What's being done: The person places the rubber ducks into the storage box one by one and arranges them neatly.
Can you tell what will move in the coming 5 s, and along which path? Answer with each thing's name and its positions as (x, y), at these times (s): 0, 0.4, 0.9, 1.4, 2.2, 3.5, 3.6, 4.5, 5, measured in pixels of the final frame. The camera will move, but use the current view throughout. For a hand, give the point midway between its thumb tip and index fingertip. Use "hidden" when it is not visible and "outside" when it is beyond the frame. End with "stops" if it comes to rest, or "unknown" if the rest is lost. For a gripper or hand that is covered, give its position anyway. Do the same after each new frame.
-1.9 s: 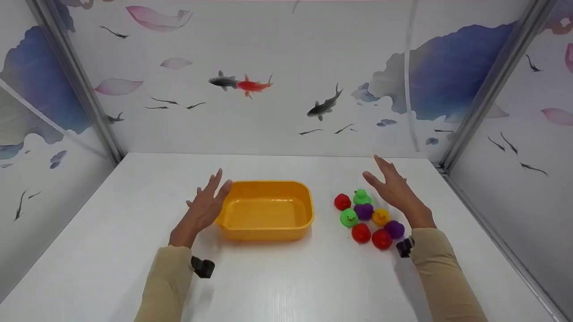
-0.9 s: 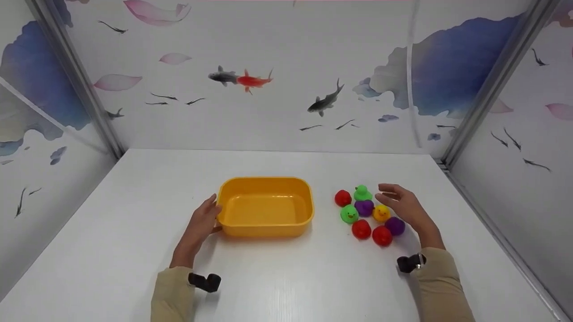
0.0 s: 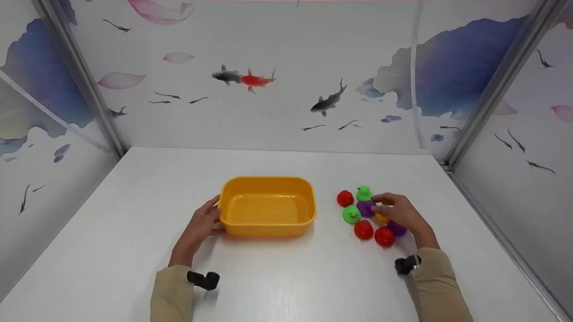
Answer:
purple rubber duck: (365, 208) (365, 209) (366, 204) (364, 192) (337, 174) (277, 167) (274, 170) (247, 188) (243, 196)
right hand: (374, 204) (374, 205) (373, 202) (371, 190) (342, 172) (281, 166) (276, 169) (251, 185) (244, 194)

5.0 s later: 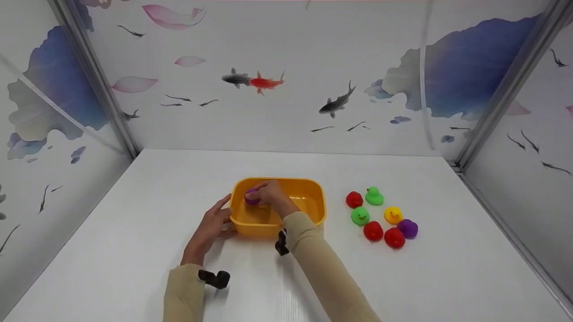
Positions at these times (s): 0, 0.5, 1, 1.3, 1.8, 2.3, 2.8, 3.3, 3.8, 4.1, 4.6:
right hand: (253, 195) (254, 199) (264, 187) (278, 181) (319, 172) (358, 167) (374, 175) (377, 185) stops

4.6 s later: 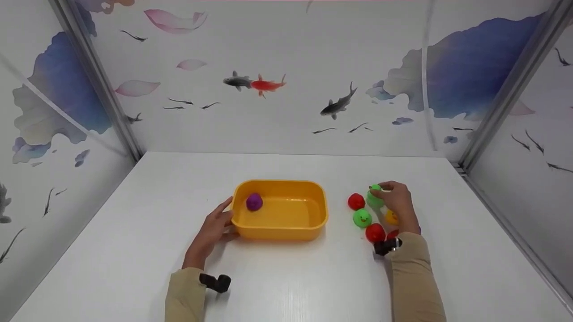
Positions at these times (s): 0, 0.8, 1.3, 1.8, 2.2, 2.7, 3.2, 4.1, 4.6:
green rubber duck: (375, 196) (356, 182) (341, 179) (322, 174) (307, 179) (287, 186) (279, 193) (272, 203) (271, 202)
right hand: (378, 189) (360, 179) (345, 176) (326, 173) (310, 177) (292, 186) (283, 193) (276, 202) (276, 198)

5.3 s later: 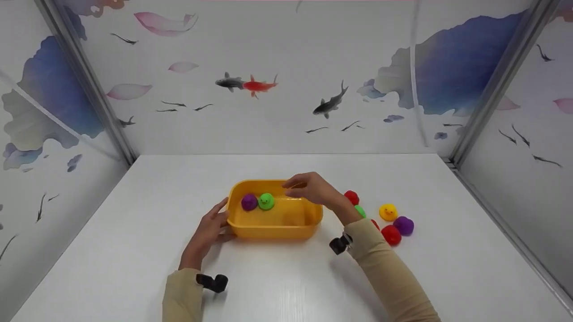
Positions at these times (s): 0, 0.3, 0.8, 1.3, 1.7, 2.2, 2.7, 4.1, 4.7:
red rubber duck: (352, 198) (352, 198) (352, 198) (352, 198) (352, 198) (349, 199) (349, 197) (287, 186) (283, 197)
right hand: (289, 191) (314, 183) (343, 177) (358, 183) (357, 189) (356, 194) (354, 194) (291, 183) (287, 195)

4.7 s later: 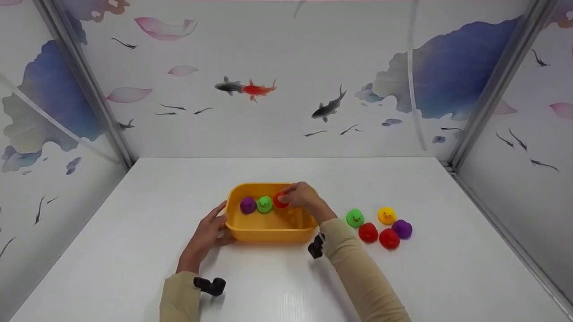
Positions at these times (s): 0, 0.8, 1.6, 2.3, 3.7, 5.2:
yellow rubber duck: (387, 216) (387, 216) (387, 216) (387, 216) (386, 216) (376, 193)
right hand: (285, 198) (285, 203) (309, 192) (365, 183) (388, 208) (381, 190)

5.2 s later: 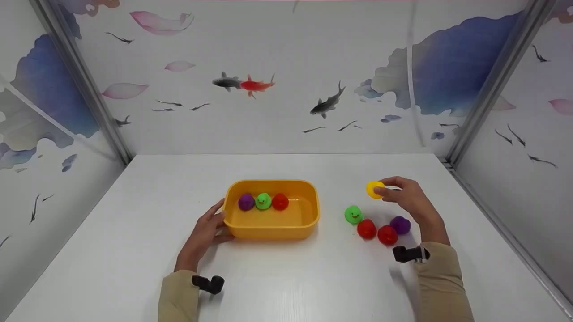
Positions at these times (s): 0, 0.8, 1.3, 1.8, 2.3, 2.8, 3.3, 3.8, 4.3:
yellow rubber duck: (375, 190) (344, 182) (317, 180) (302, 190) (297, 196) (296, 201) stops
right hand: (380, 187) (349, 179) (321, 177) (306, 187) (301, 194) (300, 197) (304, 192) (327, 185) (353, 184)

